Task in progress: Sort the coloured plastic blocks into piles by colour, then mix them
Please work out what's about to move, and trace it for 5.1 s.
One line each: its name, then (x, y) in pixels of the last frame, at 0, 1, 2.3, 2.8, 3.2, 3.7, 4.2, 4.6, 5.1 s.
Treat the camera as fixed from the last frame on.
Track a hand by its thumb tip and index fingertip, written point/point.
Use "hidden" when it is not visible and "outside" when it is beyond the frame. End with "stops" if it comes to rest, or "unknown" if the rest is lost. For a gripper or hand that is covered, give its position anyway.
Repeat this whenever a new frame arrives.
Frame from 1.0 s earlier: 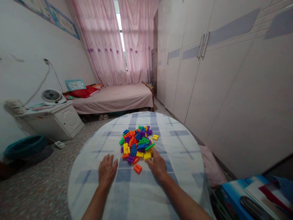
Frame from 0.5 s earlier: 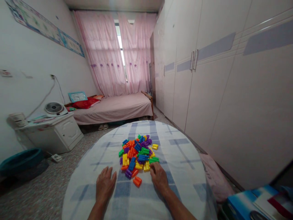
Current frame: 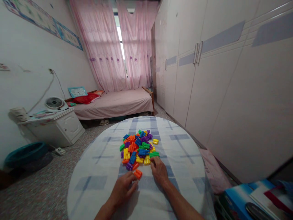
left hand: (135, 180)/(137, 181) (120, 140)/(123, 139) (124, 140)/(127, 139) (127, 140)/(129, 138) (124, 138)/(128, 137) (125, 138)/(128, 138) (127, 139)/(129, 139) (127, 139)/(129, 139) (129, 139)/(130, 137)
right hand: (153, 163)/(150, 161) (153, 134)/(154, 132) (143, 154)/(141, 138) (138, 144)/(138, 138) (126, 156)/(123, 149) (128, 166)/(126, 166) (147, 158)/(148, 144) (146, 162)/(147, 149) (140, 139)/(139, 138)

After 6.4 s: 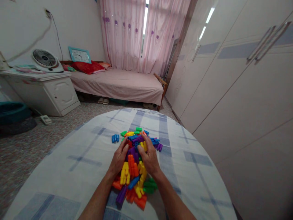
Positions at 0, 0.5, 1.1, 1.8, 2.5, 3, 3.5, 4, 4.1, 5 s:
pile of coloured plastic blocks: (136, 164) (134, 165) (133, 164) (135, 168) (139, 166) (137, 167) (139, 162) (139, 163) (139, 163) (142, 163)
left hand: (128, 145)/(129, 138) (115, 142)/(115, 137) (117, 141)/(119, 137) (118, 141)/(121, 137) (123, 142)/(127, 140) (123, 142)/(127, 140) (120, 142)/(126, 142) (125, 145)/(129, 143) stops
right hand: (140, 146)/(141, 135) (134, 128)/(134, 126) (130, 132)/(131, 131) (125, 138)/(125, 135) (153, 134)/(150, 134) (145, 142)/(144, 137) (120, 193)/(115, 189) (141, 204)/(149, 180) (146, 202)/(157, 177) (168, 163)/(165, 155)

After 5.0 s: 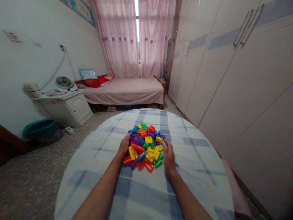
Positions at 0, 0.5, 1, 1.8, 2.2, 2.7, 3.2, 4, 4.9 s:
left hand: (129, 134)/(134, 133) (138, 168)/(130, 145) (149, 158)/(139, 141) (143, 158)/(143, 149) (137, 155)/(137, 149) (137, 155)/(139, 152) (138, 156)/(140, 152) (160, 170)/(162, 159) (130, 145)/(129, 139)

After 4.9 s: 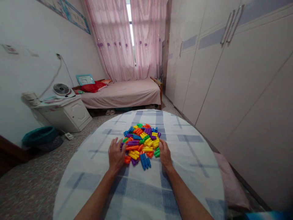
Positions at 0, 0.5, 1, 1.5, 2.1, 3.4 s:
left hand: (125, 145)/(124, 140) (126, 141)/(127, 139) (118, 141)/(122, 139) (119, 140)/(123, 139) (120, 140)/(124, 139) (130, 141)/(130, 137)
right hand: (161, 143)/(159, 140) (158, 144)/(158, 140) (146, 166)/(147, 146) (149, 156)/(151, 143) (160, 145)/(163, 140) (156, 130)/(155, 127)

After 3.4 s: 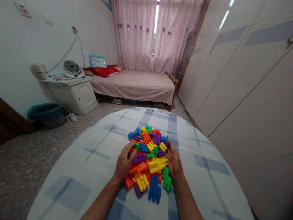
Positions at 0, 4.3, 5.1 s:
pile of coloured plastic blocks: (149, 158) (146, 148) (147, 149)

